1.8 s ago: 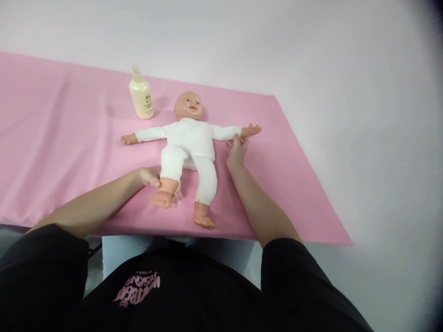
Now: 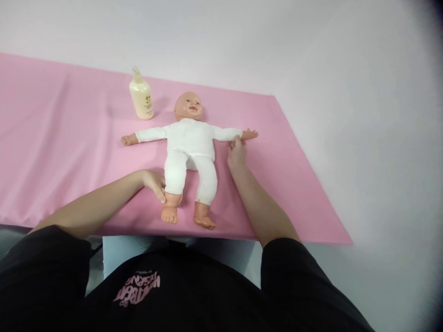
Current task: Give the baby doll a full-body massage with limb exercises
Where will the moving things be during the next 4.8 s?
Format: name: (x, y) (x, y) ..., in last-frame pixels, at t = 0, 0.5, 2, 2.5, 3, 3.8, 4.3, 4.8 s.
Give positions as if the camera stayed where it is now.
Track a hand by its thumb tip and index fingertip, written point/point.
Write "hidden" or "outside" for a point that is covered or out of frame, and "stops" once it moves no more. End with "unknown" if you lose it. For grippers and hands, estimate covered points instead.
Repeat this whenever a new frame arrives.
left hand: (156, 210)/(175, 206) (156, 209)/(176, 204) (150, 203)/(165, 202) (164, 200)/(179, 193) (157, 204)/(170, 201) (165, 152)/(173, 171) (152, 210)/(167, 199) (156, 211)/(173, 208)
right hand: (236, 134)/(238, 132) (236, 133)/(237, 132) (227, 132)/(234, 125) (235, 134)/(241, 126) (235, 133)/(239, 128) (206, 144)/(206, 136) (232, 133)/(238, 127) (234, 133)/(242, 123)

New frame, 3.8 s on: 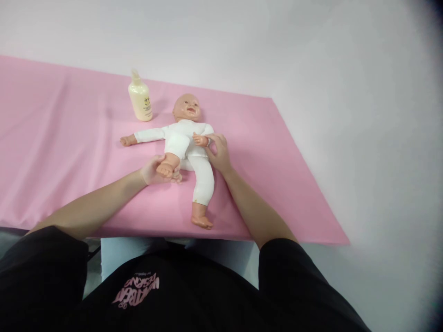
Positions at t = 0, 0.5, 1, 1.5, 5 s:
left hand: (163, 154)/(171, 172) (151, 211)/(166, 200) (154, 212)/(171, 209) (154, 211)/(172, 208) (177, 178)/(172, 189)
right hand: (204, 146)/(204, 137) (230, 134)/(237, 129) (232, 135)/(240, 125) (232, 136)/(244, 129) (232, 134)/(236, 130)

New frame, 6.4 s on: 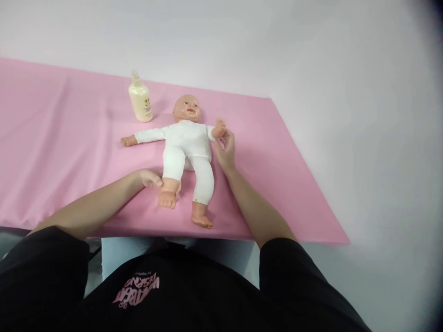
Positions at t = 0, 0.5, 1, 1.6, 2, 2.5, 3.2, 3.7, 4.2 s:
left hand: (160, 185)/(171, 189) (158, 204)/(168, 196) (163, 181)/(163, 180) (158, 167)/(167, 181) (159, 158)/(166, 174) (163, 143)/(168, 162) (167, 141)/(173, 161) (162, 155)/(170, 171) (168, 171)/(166, 181)
right hand: (214, 140)/(220, 129) (232, 137)/(245, 129) (228, 136)/(240, 125) (224, 136)/(236, 127) (223, 136)/(235, 127) (214, 140)/(220, 128) (207, 145)/(204, 138) (217, 138)/(224, 128) (231, 135)/(238, 131)

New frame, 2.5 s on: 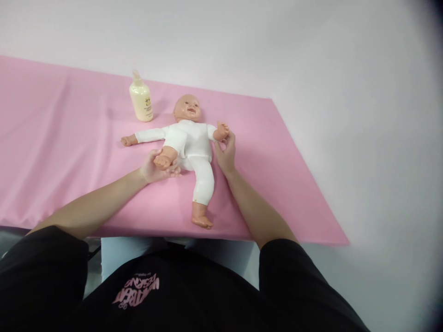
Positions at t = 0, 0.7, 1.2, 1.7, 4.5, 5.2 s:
left hand: (163, 142)/(168, 162) (167, 141)/(173, 161) (162, 155)/(170, 171) (168, 171)/(166, 181) (135, 129)/(147, 129) (138, 117)/(139, 116)
right hand: (215, 141)/(221, 129) (207, 145)/(205, 138) (217, 138)/(224, 129) (231, 135)/(238, 131) (249, 129)/(242, 131) (241, 138)/(255, 128)

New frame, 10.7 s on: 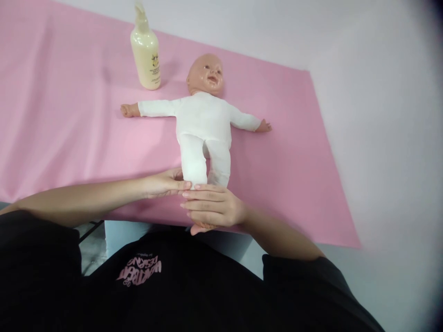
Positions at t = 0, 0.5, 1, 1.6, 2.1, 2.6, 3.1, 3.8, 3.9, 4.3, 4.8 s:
left hand: (193, 186)/(203, 182) (193, 184)/(203, 180) (193, 184)/(203, 179) (192, 190)/(205, 186) (187, 192)/(203, 187) (186, 196)/(200, 183) (188, 206)/(197, 199) (188, 202)/(192, 219) (189, 203)/(194, 218) (192, 201)/(202, 195) (191, 172)/(200, 180)
right hand: (188, 234)/(189, 218) (188, 231)/(184, 216) (185, 231)/(187, 219) (189, 241)/(190, 222) (191, 230)/(186, 218) (186, 227)/(193, 208) (189, 227)/(186, 194) (188, 215)/(183, 210) (190, 217)/(183, 210) (188, 229)/(191, 215) (210, 215)/(206, 203)

